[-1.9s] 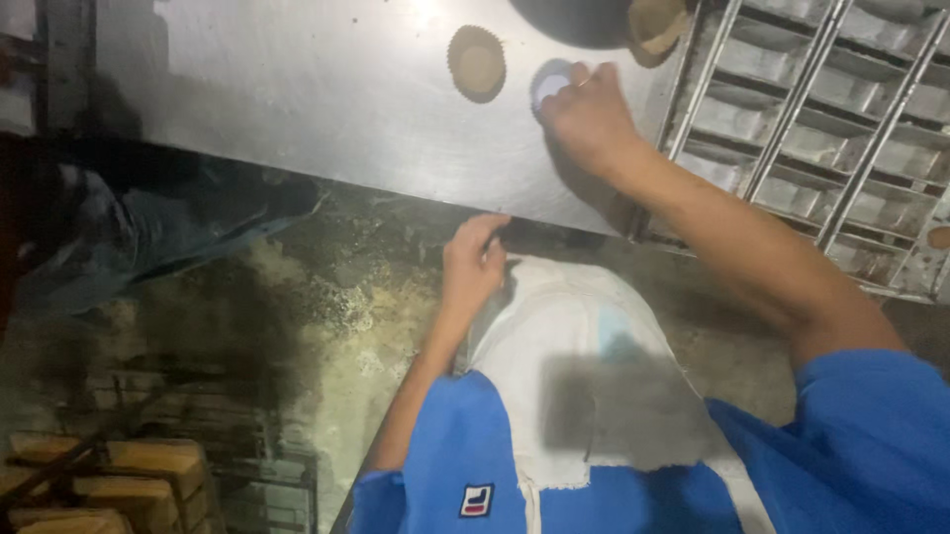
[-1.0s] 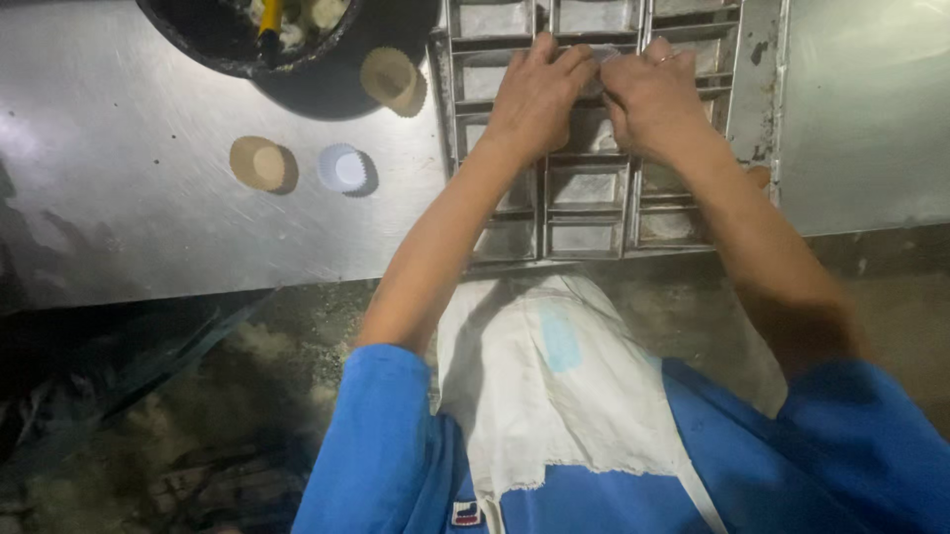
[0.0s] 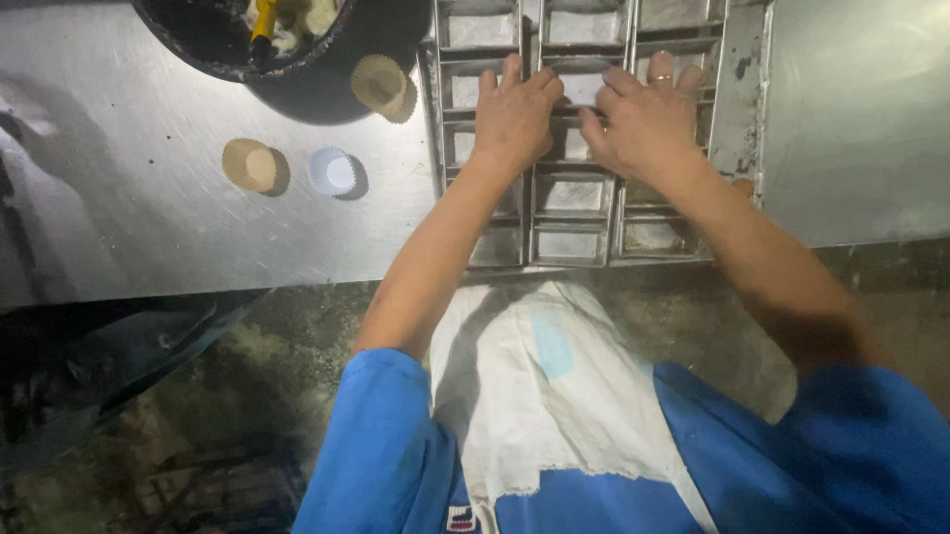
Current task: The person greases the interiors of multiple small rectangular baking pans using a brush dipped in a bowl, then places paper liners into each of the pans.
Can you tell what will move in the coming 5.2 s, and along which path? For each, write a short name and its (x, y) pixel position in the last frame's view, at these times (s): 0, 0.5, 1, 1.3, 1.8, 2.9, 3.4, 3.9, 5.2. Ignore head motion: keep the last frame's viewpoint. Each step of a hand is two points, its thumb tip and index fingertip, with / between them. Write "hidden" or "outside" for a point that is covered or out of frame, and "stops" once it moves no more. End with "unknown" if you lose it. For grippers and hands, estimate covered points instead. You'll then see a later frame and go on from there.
white paper liner: (580, 88) (594, 82) (603, 65) (609, 54) (619, 34) stops
white paper liner: hidden hidden hidden hidden hidden (394, 123) (638, 90) (641, 93) (623, 85)
left hand: (539, 116)/(555, 93) (592, 108)/(576, 69) (571, 130)/(573, 121) (579, 151)/(572, 136) (420, 294)/(423, 268) (397, 261)/(393, 232) (460, 201)/(469, 171) (593, 127)/(637, 87) (580, 118)/(597, 93)
right hand: (591, 117)/(611, 107) (616, 102)/(634, 100) (597, 111)/(617, 123) (601, 115)/(619, 112) (399, 183)/(377, 170) (397, 162)/(402, 155) (665, 132)/(646, 115) (659, 135)/(646, 98) (645, 99)/(649, 72)

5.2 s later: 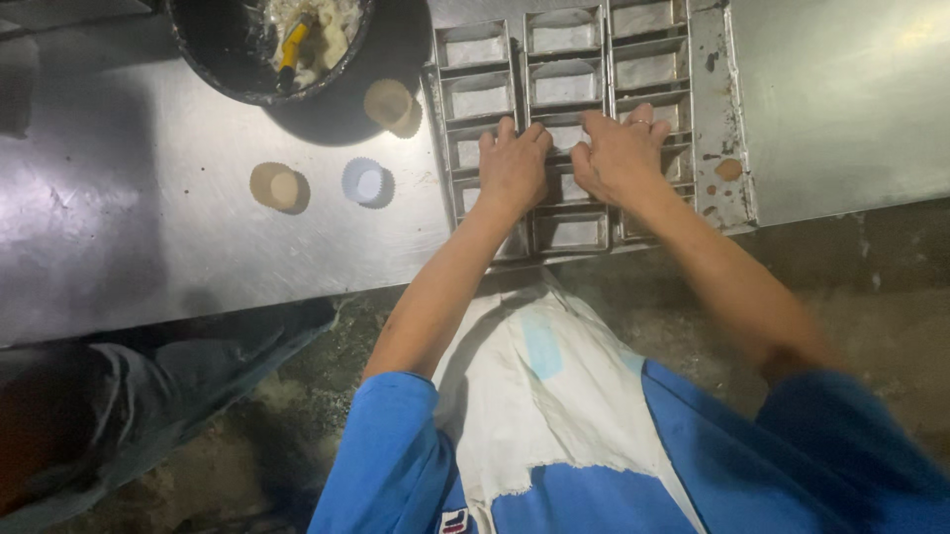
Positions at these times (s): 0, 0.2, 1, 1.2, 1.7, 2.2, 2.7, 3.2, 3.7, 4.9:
white paper liner: (566, 139) (564, 139) (538, 146) stops
white paper liner: hidden hidden hidden hidden (381, 149) (518, 196) (562, 195) (555, 194) (556, 196) (568, 182)
left hand: (531, 168)/(544, 147) (527, 171)/(541, 147) (467, 196)/(473, 156) (386, 270)/(379, 234) (341, 312)/(337, 287) (344, 284)/(342, 259) (527, 232)/(554, 196) (526, 224)/(537, 200) (525, 221)/(534, 206) (549, 154)/(552, 142)
right hand: (584, 152)/(586, 128) (586, 160)/(592, 151) (608, 133)/(593, 114) (572, 152)/(559, 132) (385, 182)/(390, 182) (518, 194)/(509, 186) (588, 221)/(568, 196) (577, 230)/(576, 199) (582, 226)/(583, 211) (584, 173)/(582, 141)

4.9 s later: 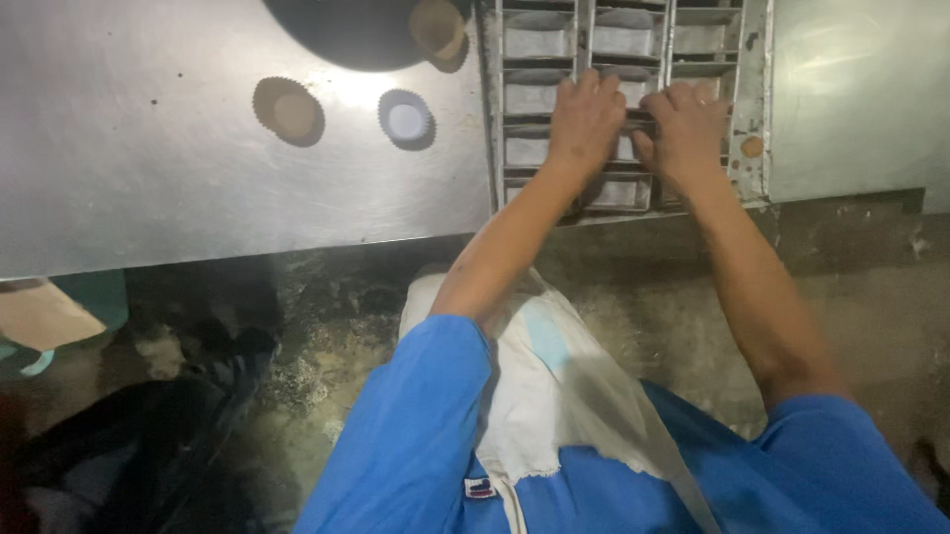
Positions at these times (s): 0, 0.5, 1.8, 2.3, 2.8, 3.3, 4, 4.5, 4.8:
white paper liner: hidden hidden (535, 93) (634, 188) (626, 190) (625, 195) (623, 190) (625, 194) (618, 200)
left hand: (611, 114)/(616, 101) (598, 169)/(596, 145) (423, 241)/(424, 226) (570, 233)/(604, 191) (564, 225)/(591, 201) (556, 221)/(589, 199) (554, 218)/(582, 191) (571, 230)/(572, 195) (577, 225)/(570, 193)
right hand: (643, 139)/(649, 104) (647, 160)/(634, 144) (583, 123)/(575, 111) (632, 217)/(604, 192) (620, 220)/(604, 199) (623, 222)/(613, 208) (619, 216)/(616, 183) (625, 221)/(626, 205) (614, 220)/(608, 193)

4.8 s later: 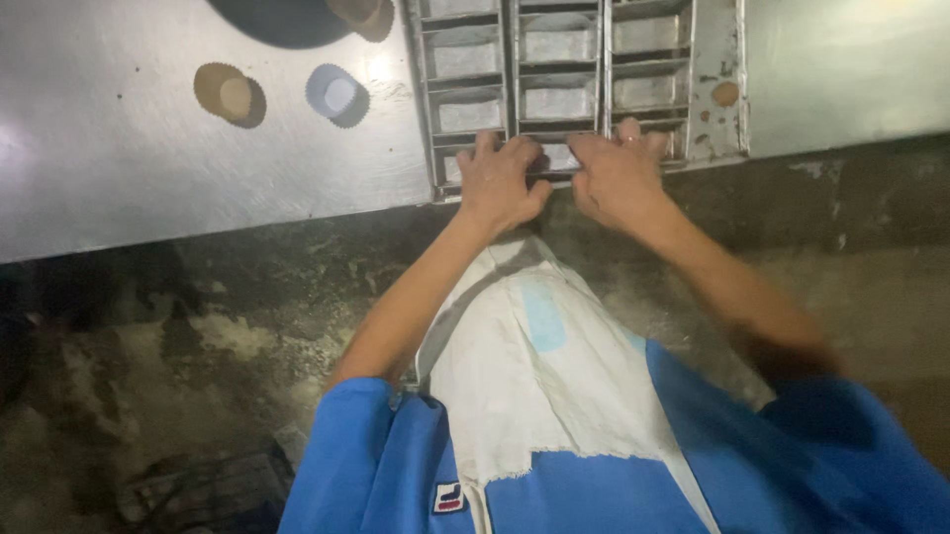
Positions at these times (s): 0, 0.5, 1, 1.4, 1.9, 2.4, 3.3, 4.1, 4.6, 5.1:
stack of white paper liners: (332, 92) (332, 92) (364, 101) (337, 56) (337, 56) (337, 56) (337, 56) (337, 56) (286, 122) (283, 120)
white paper liner: hidden hidden (364, 86) outside outside outside outside outside stops
left hand: (545, 190)/(535, 158) (450, 249)/(448, 224) (393, 212)/(391, 191) (421, 174)/(420, 150) (594, 3)/outside outside (587, 13)/outside (590, 41)/outside (420, 264)/(417, 238) (373, 230)/(370, 202)
right hand: (581, 180)/(572, 153) (390, 129)/(380, 131) (409, 131)/(421, 112) (567, 28)/(549, 21) outside (663, 0)/outside outside outside (333, 100)/(311, 86) (369, 106)/(365, 93)

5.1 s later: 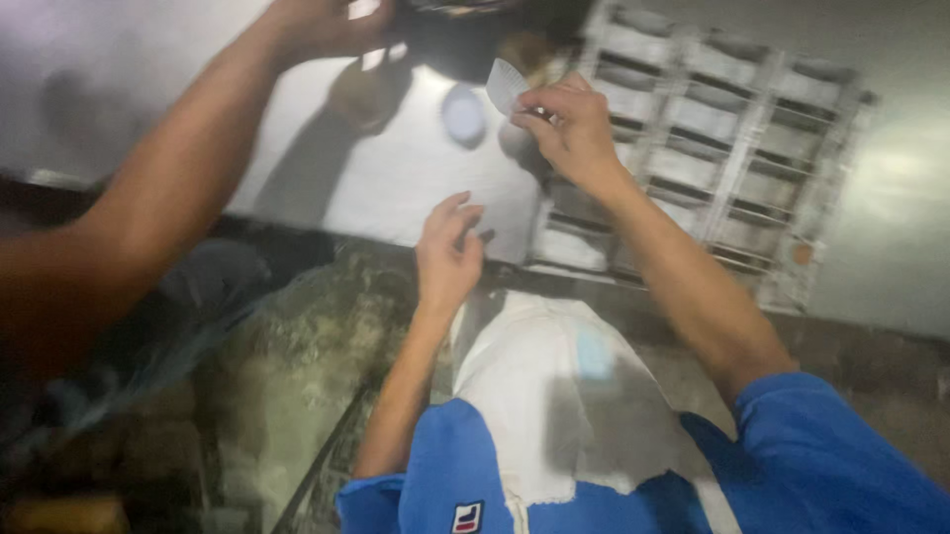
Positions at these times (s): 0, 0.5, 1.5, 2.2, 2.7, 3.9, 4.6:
white paper liner: (506, 86) (742, 125) (743, 130) (744, 123) (809, 143) stops
left hand: (471, 240)/(481, 212) (683, 162)/(720, 129) (687, 153)/(705, 124) (687, 149)/(714, 102) (558, 296)/(570, 270) (696, 190)/(742, 165) (677, 194)/(704, 181)
right hand: (520, 125)/(523, 112) (741, 162)/(729, 139) (719, 163)/(735, 136) (747, 142)/(748, 110) (508, 158)/(500, 146) (742, 207)/(732, 181) (740, 203)/(742, 177)

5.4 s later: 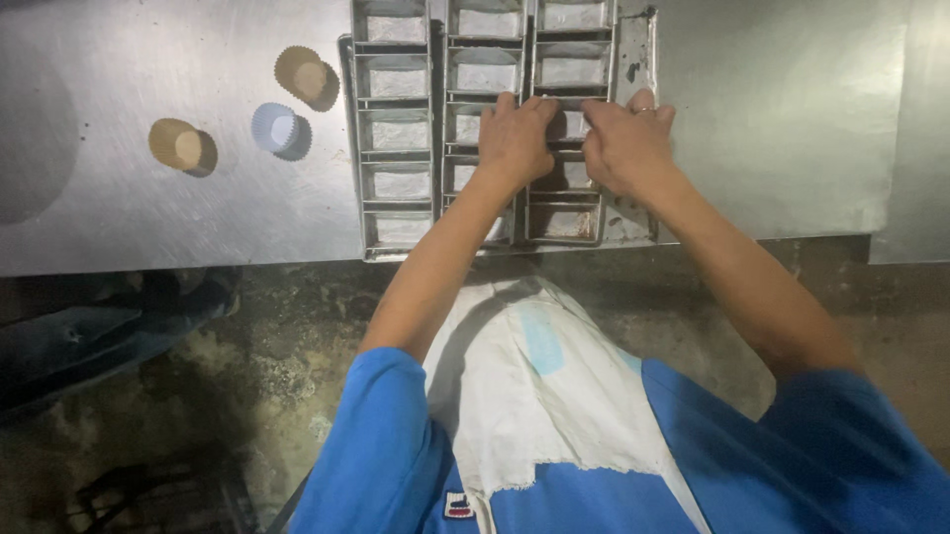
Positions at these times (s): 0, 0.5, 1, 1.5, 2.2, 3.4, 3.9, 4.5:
white paper liner: hidden hidden (308, 111) (525, 132) (583, 169) (563, 163) (569, 156) (569, 156)
left hand: (540, 154)/(554, 106) (542, 205)/(555, 162) (383, 303)/(386, 280) (393, 245)/(393, 220) (542, 191)/(562, 174) (556, 192)/(553, 163) (437, 294)/(445, 263) (360, 262)/(361, 241)
right hand: (598, 142)/(585, 121) (560, 128)/(554, 108) (364, 128)/(372, 125) (587, 155)/(558, 149) (597, 187)/(591, 169) (597, 166)/(593, 140) (351, 134)/(344, 130) (481, 188)/(452, 171)

